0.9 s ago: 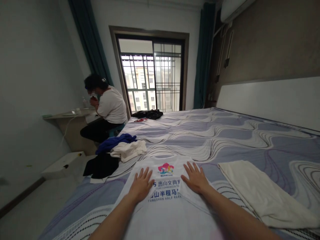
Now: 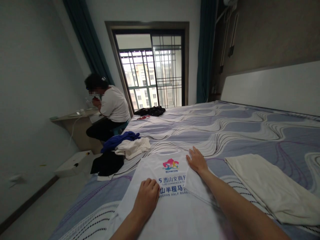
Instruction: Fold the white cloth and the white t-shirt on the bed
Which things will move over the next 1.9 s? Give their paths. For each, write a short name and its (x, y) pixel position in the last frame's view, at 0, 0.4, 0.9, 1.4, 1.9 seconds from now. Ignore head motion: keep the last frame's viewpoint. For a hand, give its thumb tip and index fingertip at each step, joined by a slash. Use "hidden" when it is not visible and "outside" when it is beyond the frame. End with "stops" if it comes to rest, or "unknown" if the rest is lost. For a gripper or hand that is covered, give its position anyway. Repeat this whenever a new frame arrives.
left hand: (159, 190)/(159, 193) (158, 176)/(158, 169) (161, 161)/(158, 155) unknown
right hand: (187, 155)/(190, 149) (185, 156)/(188, 150) (182, 154)/(185, 147) (165, 161)/(166, 154) (178, 173)/(181, 162)

